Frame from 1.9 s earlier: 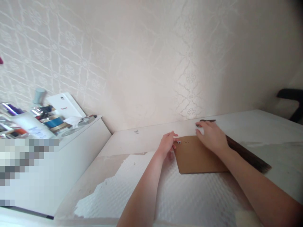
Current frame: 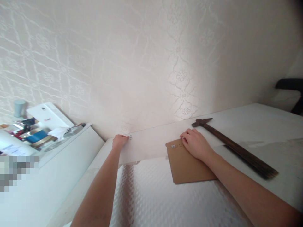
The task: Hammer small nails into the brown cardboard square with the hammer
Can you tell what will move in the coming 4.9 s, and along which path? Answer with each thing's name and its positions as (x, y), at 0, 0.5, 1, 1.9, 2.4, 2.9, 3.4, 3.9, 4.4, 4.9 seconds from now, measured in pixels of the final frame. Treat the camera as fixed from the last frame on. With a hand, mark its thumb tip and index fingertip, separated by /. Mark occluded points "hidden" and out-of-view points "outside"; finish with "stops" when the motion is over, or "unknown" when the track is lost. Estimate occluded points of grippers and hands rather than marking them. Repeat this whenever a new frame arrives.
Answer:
hammer with dark wooden handle: (227, 141) (227, 141) (227, 141) (227, 141) (228, 139) (224, 133) (211, 136) (215, 135) stops
small silver nail: hidden (128, 136) (174, 135) (176, 143) (177, 144) stops
left hand: (128, 138)/(126, 139) (128, 137)/(127, 137) (173, 136)/(175, 135) (176, 141)/(178, 145) (174, 139)/(178, 144) (172, 134)/(177, 140) (169, 132)/(175, 138) (167, 131)/(175, 138) stops
right hand: (184, 138)/(181, 139) (184, 138)/(181, 139) (183, 137)/(181, 138) (188, 134)/(185, 133) (214, 131)/(213, 122) (206, 126)/(201, 113) (198, 133)/(185, 128) (200, 134)/(186, 130) stops

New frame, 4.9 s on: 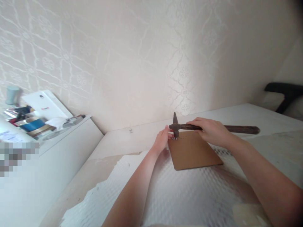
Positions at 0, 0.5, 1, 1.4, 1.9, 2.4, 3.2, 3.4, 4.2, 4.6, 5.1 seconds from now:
hammer with dark wooden handle: (213, 128) (213, 128) (214, 128) (214, 129) (214, 127) (214, 127) (214, 127) (212, 128) (211, 127) (228, 124) (230, 133)
left hand: (167, 124)/(175, 132) (168, 124)/(175, 132) (168, 124)/(175, 132) (168, 124)/(175, 132) (168, 124)/(175, 132) (168, 124)/(175, 132) (168, 125)/(175, 132) (168, 124)/(175, 132) (168, 124)/(175, 132) (173, 130)/(175, 132) (175, 135)/(175, 133)
right hand: (199, 129)/(186, 126) (199, 129)/(186, 126) (199, 129)/(187, 125) (200, 129)/(187, 125) (199, 128)/(187, 124) (199, 128)/(187, 124) (199, 128)/(187, 124) (199, 129)/(186, 125) (197, 127)/(186, 122) (211, 116)/(209, 108) (217, 125)/(219, 117)

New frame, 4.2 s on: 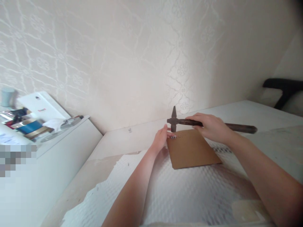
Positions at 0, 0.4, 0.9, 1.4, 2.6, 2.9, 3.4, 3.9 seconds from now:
hammer with dark wooden handle: (210, 125) (227, 121) (229, 130) stops
left hand: (167, 123)/(174, 130) (172, 129)/(174, 131) (175, 134)/(174, 131) (176, 135)/(175, 132) (162, 128)/(163, 128) (135, 127)/(136, 126) (127, 131)/(128, 130) (127, 127)/(128, 127)
right hand: (196, 125)/(185, 120) (210, 114)/(208, 106) (217, 123)/(218, 115) (216, 122)/(214, 117) (181, 132)/(179, 129) stops

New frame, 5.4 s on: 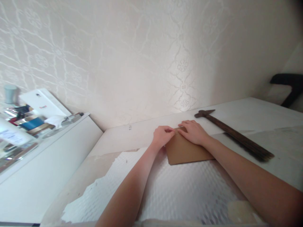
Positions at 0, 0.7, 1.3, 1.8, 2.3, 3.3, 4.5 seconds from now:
hammer with dark wooden handle: (228, 131) (228, 131) (228, 126) (210, 123) (214, 119) (218, 118) (214, 120)
left hand: (173, 132)/(175, 132) (173, 129)/(174, 133) (171, 124)/(174, 131) (167, 121)/(175, 132) unknown
right hand: (179, 130)/(178, 126) (197, 120)/(196, 116) (213, 118)/(212, 109) (198, 124)/(187, 120) (200, 120)/(190, 116) (203, 119)/(191, 115) (200, 122)/(189, 119)

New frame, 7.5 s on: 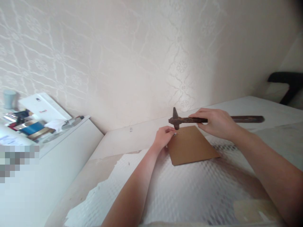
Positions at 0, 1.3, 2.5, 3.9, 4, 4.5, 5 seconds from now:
hammer with dark wooden handle: (214, 120) (214, 121) (212, 122) (214, 121) (213, 123) (214, 120) (226, 123)
right hand: (198, 123)/(188, 121) (198, 124)/(187, 123) (197, 124)/(186, 124) (198, 124)/(187, 122) (198, 124)/(187, 123) (199, 122)/(188, 120) (209, 119)/(204, 112)

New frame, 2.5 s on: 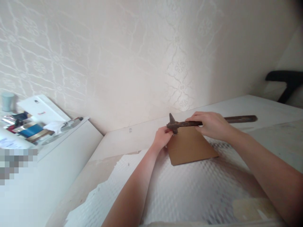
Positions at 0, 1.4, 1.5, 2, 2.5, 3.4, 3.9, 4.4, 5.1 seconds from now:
hammer with dark wooden handle: (211, 122) (213, 120) (212, 122) (213, 120) (225, 123) (226, 127) (225, 130) stops
left hand: (173, 132)/(175, 132) (173, 133)/(175, 132) (173, 132)/(175, 132) (173, 133)/(175, 132) (173, 131)/(175, 131) (173, 134)/(175, 132) (174, 131)/(175, 131) (163, 126)/(165, 125) (129, 128)/(126, 129)
right hand: (196, 124)/(185, 123) (197, 123)/(186, 122) (197, 124)/(186, 123) (198, 122)/(187, 119) (208, 119)/(203, 111) (211, 119)/(209, 113) (188, 124)/(184, 118) (179, 132)/(177, 128) (179, 131)/(177, 128)

